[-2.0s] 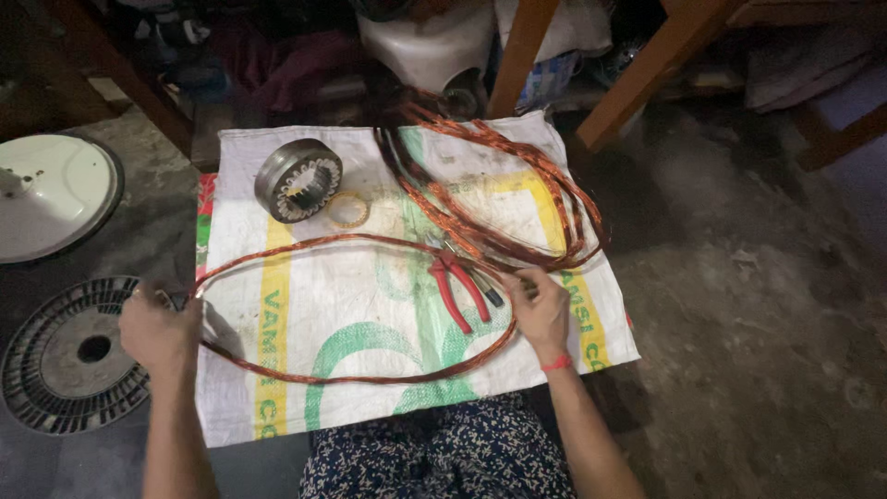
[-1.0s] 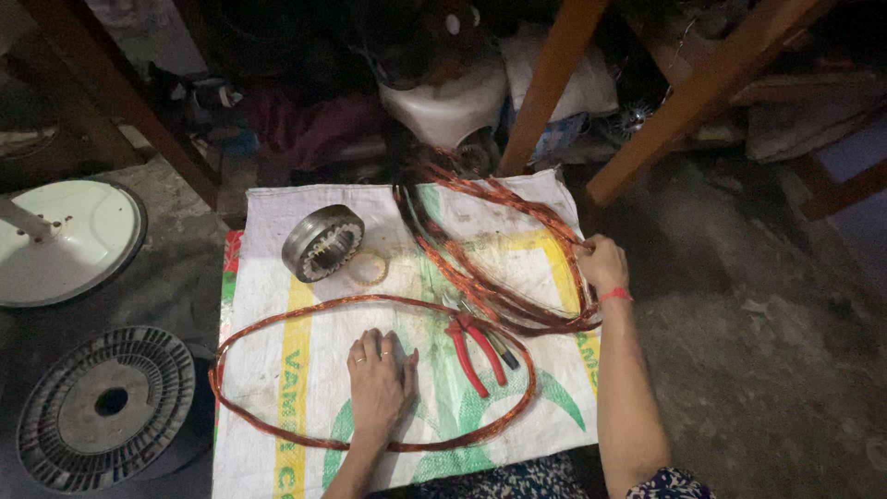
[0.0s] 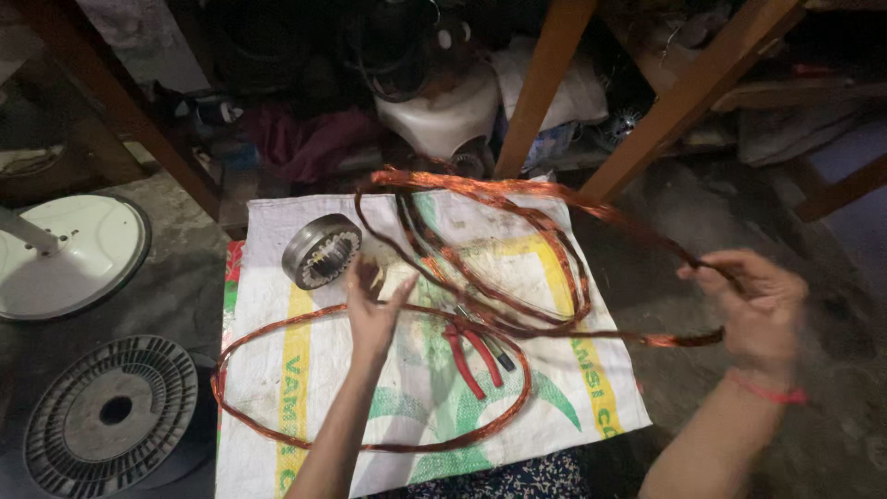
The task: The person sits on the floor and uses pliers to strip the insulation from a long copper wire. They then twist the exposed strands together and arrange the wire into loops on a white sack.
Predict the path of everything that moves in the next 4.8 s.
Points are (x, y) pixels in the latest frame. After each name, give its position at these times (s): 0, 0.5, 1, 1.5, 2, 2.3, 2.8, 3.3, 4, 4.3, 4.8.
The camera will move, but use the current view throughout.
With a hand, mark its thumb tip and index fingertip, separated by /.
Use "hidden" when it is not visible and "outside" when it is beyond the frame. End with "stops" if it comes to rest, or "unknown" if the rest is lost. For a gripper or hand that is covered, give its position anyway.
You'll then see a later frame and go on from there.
copper wire coil: (543, 259) (512, 322) (518, 337) (513, 330) (518, 335) (523, 338) (529, 350) (529, 357) (531, 359) (527, 355) (517, 354)
left hand: (412, 283)/(362, 255) (381, 298)/(385, 281) (352, 295)/(389, 287) (369, 300)/(395, 291) (369, 302)/(395, 295) (366, 305)/(396, 294) (370, 292)/(385, 305) (384, 303)/(381, 316) (394, 317)/(393, 324) (391, 313)/(391, 323) (361, 305)/(367, 321)
right hand: (698, 272)/(699, 267) (610, 279)/(607, 276) (451, 288)/(449, 253) (387, 276)/(392, 268) (378, 236)/(373, 221) (414, 301)/(408, 272) (389, 325)/(386, 296) (401, 340)/(398, 307) (412, 325)/(412, 312) (418, 320)/(415, 317) (405, 326)/(399, 323)

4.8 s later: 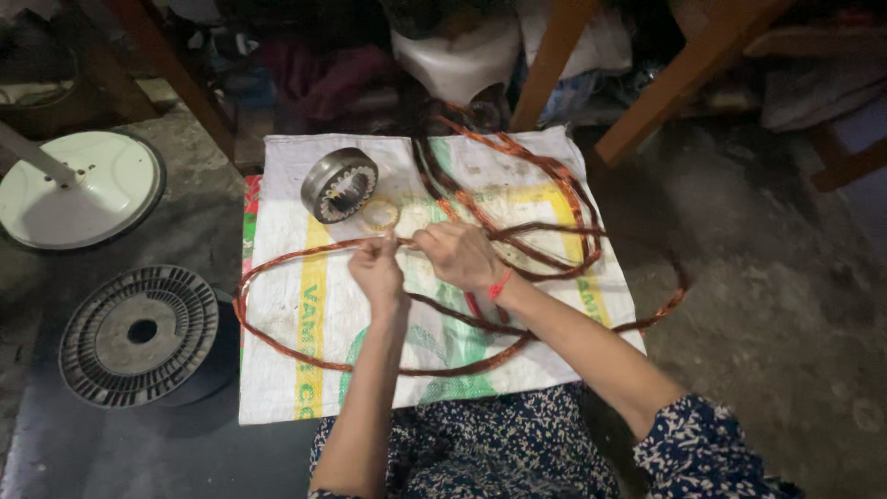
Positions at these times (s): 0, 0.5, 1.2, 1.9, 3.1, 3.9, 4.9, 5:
copper wire coil: (534, 281) (521, 276) (514, 285) (486, 279) (464, 287) (452, 288) (446, 291) (437, 288)
left hand: (387, 227)/(392, 242) (376, 231)/(375, 246) (392, 243)/(397, 257) (355, 250)/(355, 261) (338, 257)/(244, 242) (407, 243)/(424, 236) (448, 246)/(450, 238) (443, 243)/(450, 241)
right hand: (430, 246)/(425, 242) (439, 239)/(442, 228) (415, 246)/(437, 246) (461, 227)/(456, 225) (461, 230)/(457, 231) (456, 241)/(463, 238) (473, 242)/(486, 237) (479, 243)/(483, 237)

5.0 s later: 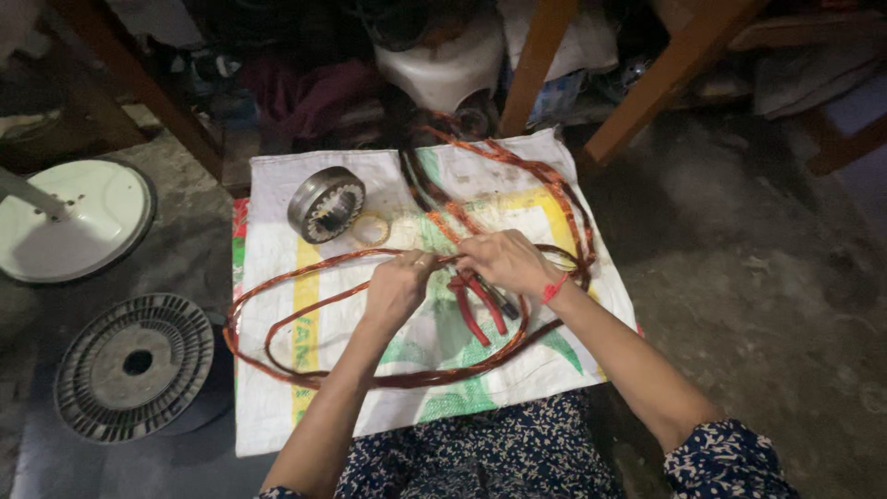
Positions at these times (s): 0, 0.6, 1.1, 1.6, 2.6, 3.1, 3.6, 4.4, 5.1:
copper wire coil: (425, 313) (420, 320) (415, 325) (402, 320) (392, 324) (380, 317) (431, 280) (532, 296) (519, 300)
left hand: (428, 267)/(435, 264) (417, 271)/(428, 266) (444, 273)/(452, 265) (425, 268)/(436, 259) (453, 260)/(463, 256) (442, 249)/(453, 242) (435, 159)/(424, 161) (372, 239)/(421, 245) (394, 262)/(408, 280)
right hand: (464, 264)/(467, 257) (485, 268)/(491, 270) (483, 264)/(484, 264) (502, 256)/(504, 259) (509, 251)/(511, 269) (545, 243)/(517, 263) (526, 120)/(518, 147) (400, 236)/(408, 229) (400, 259)/(404, 252)

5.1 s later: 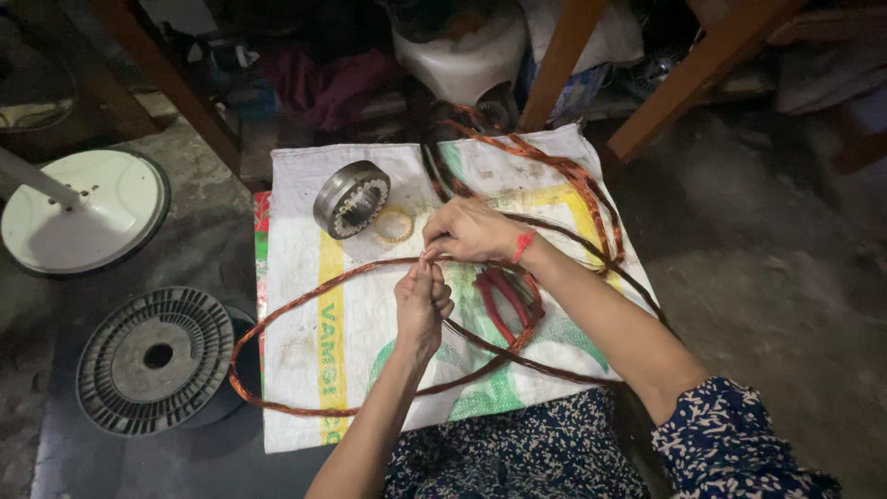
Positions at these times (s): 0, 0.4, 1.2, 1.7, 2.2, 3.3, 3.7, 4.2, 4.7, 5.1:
copper wire coil: (550, 301) (558, 308) (551, 324) (550, 332) (542, 332) (532, 300) (528, 300) (532, 303) (523, 311) (509, 313)
left hand: (423, 258)/(436, 277) (426, 263)/(441, 276) (427, 283)/(442, 296) (441, 260)/(451, 286) (431, 264)/(436, 289) (405, 277)/(411, 300) (400, 280)/(407, 303) (400, 288)/(405, 312) (428, 273)/(418, 268) (426, 286)/(425, 288)
right hand: (430, 257)/(433, 249) (432, 251)/(433, 249) (473, 258)/(459, 246) (460, 274)/(453, 267) (487, 271)/(482, 256) (429, 279)/(431, 275) (463, 257)/(455, 252) (476, 251)/(486, 252) (475, 247)/(483, 250) (474, 270)/(469, 262)

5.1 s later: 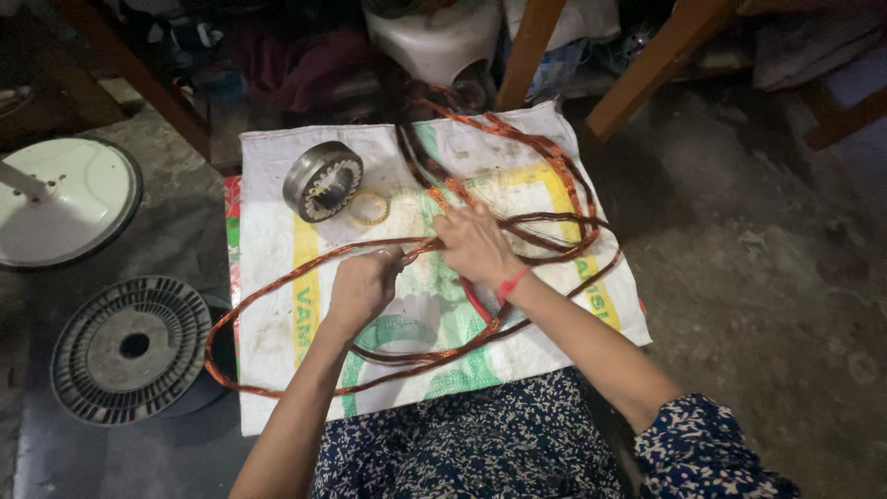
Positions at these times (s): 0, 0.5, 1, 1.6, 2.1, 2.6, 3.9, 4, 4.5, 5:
copper wire coil: (482, 288) (483, 290) (465, 299) (447, 306) (443, 309) (436, 312) (406, 316) (405, 312) (397, 314) (395, 313)
left hand: (398, 263)/(397, 265) (387, 263)/(384, 263) (368, 286)/(379, 284) (427, 259)/(430, 252) (419, 262)/(422, 257) (412, 261)/(416, 263) (447, 249)/(448, 245) (447, 249)/(447, 245) (446, 250)/(451, 245) (440, 242)/(439, 240)
right hand: (446, 245)/(441, 238) (478, 230)/(489, 222) (459, 228)/(483, 236) (461, 243)/(454, 237) (478, 271)/(481, 235) (495, 262)/(518, 247) (510, 239)/(500, 213) (503, 263)/(501, 237) (503, 254)/(505, 241) (522, 229)/(502, 234)

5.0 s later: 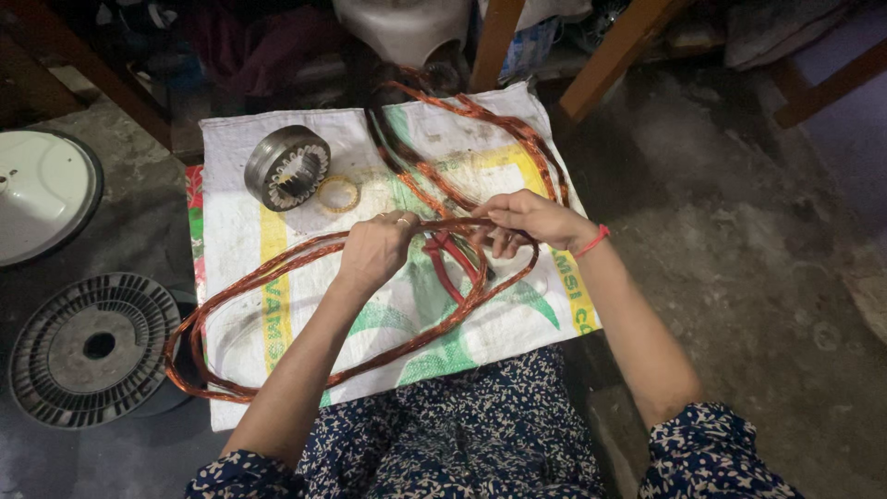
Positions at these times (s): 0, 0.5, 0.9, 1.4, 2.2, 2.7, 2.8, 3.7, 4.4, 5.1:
copper wire coil: (326, 312) (327, 310) (323, 312) (316, 315) (312, 323) (315, 321) (316, 322) (310, 328) (307, 334) (316, 334)
copper wire coil: (366, 305) (363, 303) (357, 304) (354, 308) (357, 315) (363, 313) (360, 313) (351, 320) (341, 325) (341, 325)
left hand: (409, 229)/(409, 227) (407, 232)/(408, 229) (405, 231)/(402, 232) (407, 231)/(401, 233) (406, 237)/(409, 235) (410, 239)/(416, 237) (408, 238)/(413, 235) (405, 245)/(406, 237) (481, 243)/(486, 234) (472, 243)/(483, 238)
right hand: (493, 213)/(474, 218) (507, 222)/(492, 223) (519, 221)/(513, 218) (519, 232)/(525, 230) (539, 233)/(511, 213) (472, 239)/(482, 251) (484, 238)/(492, 251) (512, 238)/(495, 239) (522, 216)/(493, 238) (523, 239)/(514, 246)

